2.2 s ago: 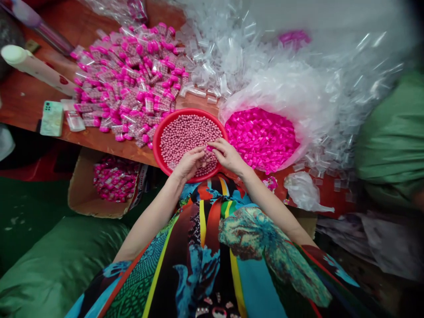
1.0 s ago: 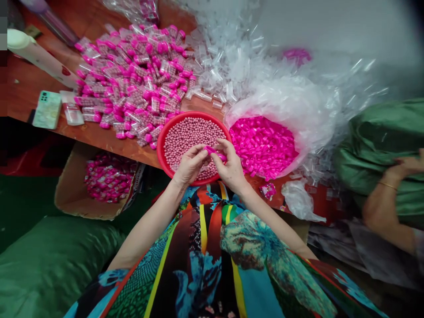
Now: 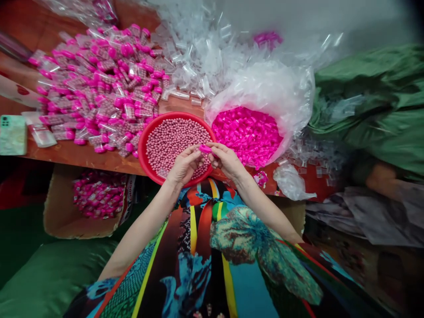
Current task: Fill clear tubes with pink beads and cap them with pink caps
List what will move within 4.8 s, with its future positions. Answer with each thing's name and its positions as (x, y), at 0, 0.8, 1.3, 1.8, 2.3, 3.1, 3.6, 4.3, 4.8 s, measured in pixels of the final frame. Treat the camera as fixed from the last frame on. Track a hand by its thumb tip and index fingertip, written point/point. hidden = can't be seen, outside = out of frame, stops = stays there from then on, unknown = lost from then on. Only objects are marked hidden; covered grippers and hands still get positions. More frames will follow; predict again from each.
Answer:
clear plastic tube: (201, 155) (197, 154) (197, 154) (199, 155) (201, 156) (191, 157) (198, 161) (192, 157) (188, 160)
pink cap: (205, 149) (200, 148) (201, 147) (204, 148) (205, 150) (195, 150) (204, 156) (193, 150) (190, 154)
left hand: (203, 153)/(202, 148) (202, 150)/(201, 148) (201, 150)/(201, 148) (205, 152)/(204, 148) (205, 153)/(205, 149) (196, 151)/(195, 150) (205, 157)/(205, 156) (199, 151)/(195, 152) (196, 152)/(192, 159)
right hand: (209, 147)/(205, 146) (203, 154)/(196, 147) (204, 152)/(196, 145) (207, 152)/(198, 145) (209, 154)/(202, 147) (200, 154)/(194, 143) unknown

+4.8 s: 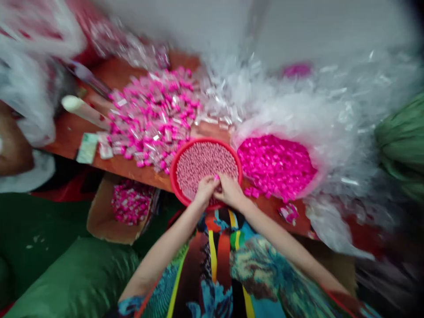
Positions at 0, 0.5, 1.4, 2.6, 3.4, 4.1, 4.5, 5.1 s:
clear plastic tube: hidden hidden (212, 183) (213, 172) (213, 173) (213, 174) (222, 172) (210, 178)
pink cap: hidden hidden hidden hidden hidden (250, 184) (229, 166) (214, 172)
left hand: (224, 177)/(218, 183) (175, 139)/(176, 136) (210, 182)/(208, 182) (218, 177)/(216, 170) unknown
right hand: (214, 191)/(211, 176) (217, 187)/(212, 185) (216, 183)/(219, 180) (249, 190)/(252, 187) (246, 193)/(247, 190) (251, 184)/(251, 184) (231, 169)/(230, 163) (217, 172)/(214, 169)

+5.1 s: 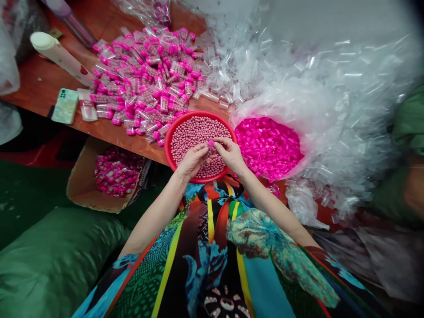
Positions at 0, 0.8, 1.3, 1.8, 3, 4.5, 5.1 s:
clear plastic tube: (207, 149) (212, 154) (222, 159) (208, 148) hidden hidden hidden
pink cap: (211, 144) (215, 148) (228, 157) (214, 144) hidden hidden hidden
clear plastic tube: hidden hidden hidden hidden (193, 155) (212, 143) (207, 146)
pink cap: hidden hidden hidden hidden hidden (242, 144) (214, 137)
left hand: (210, 148)/(212, 146) (219, 152)/(218, 151) (231, 157)/(229, 158) (217, 147)/(216, 148) (188, 148)/(187, 147) (220, 146)/(213, 139) (214, 150)/(211, 143)
right hand: (215, 144)/(211, 141) (218, 151)/(209, 151) (234, 126)/(212, 131) (227, 133)/(219, 130) (191, 163)/(188, 151) (242, 144)/(241, 141) (218, 140)/(213, 138)

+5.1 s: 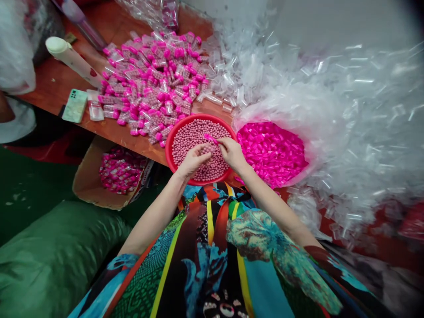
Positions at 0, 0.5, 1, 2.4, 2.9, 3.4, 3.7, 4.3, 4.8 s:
clear plastic tube: (207, 150) (210, 149) (218, 152) hidden hidden hidden hidden hidden hidden
pink cap: (215, 141) (213, 143) (224, 150) hidden hidden hidden hidden hidden hidden
left hand: (214, 154)/(212, 147) (217, 148)/(213, 146) (224, 150)/(220, 150) (154, 107)/(158, 117) (192, 89)/(190, 88) (219, 82)/(219, 78) (196, 46)/(201, 48) (221, 54)/(224, 51) (207, 84)/(205, 78)

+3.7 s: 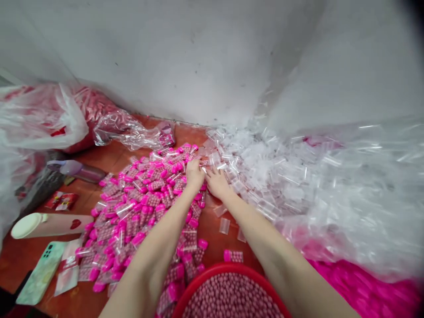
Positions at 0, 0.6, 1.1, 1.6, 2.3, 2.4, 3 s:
left hand: (200, 166)/(206, 164) (226, 156)/(227, 151) (219, 193)/(215, 185) (211, 207)/(207, 200) (231, 258)/(249, 259) (232, 258)/(249, 264) (229, 230)/(231, 226)
right hand: (208, 181)/(203, 174) (247, 182)/(243, 179) (216, 174)/(216, 167) (246, 212)/(240, 206) outside outside outside

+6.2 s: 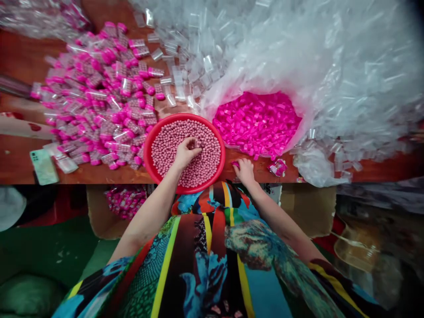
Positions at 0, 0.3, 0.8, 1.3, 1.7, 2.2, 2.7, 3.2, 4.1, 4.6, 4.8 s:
clear plastic tube: (195, 145) (189, 148) (193, 154) (195, 146) (194, 148) (189, 157) (193, 159) (189, 160) (195, 160) stops
pink cap: (236, 165) (233, 153) (208, 158) (211, 160) (202, 144) (199, 153) (203, 154) (197, 148) (198, 154) stops
left hand: (201, 150)/(200, 142) (191, 153)/(192, 146) (194, 149)/(196, 151) (196, 144)/(198, 142) (194, 153)/(196, 144) (188, 160)/(189, 153) (192, 166)/(194, 158) (191, 161)/(193, 156) (198, 160)/(201, 155) stops
right hand: (233, 162)/(235, 160) (231, 155)/(232, 153) (205, 160)/(209, 158) (206, 163)/(210, 160) (202, 145)/(201, 141) (194, 155)/(199, 157) (198, 160)/(192, 155) (193, 152)/(193, 148) (203, 155)/(198, 146) (202, 159)/(194, 151) (205, 155)/(198, 151)

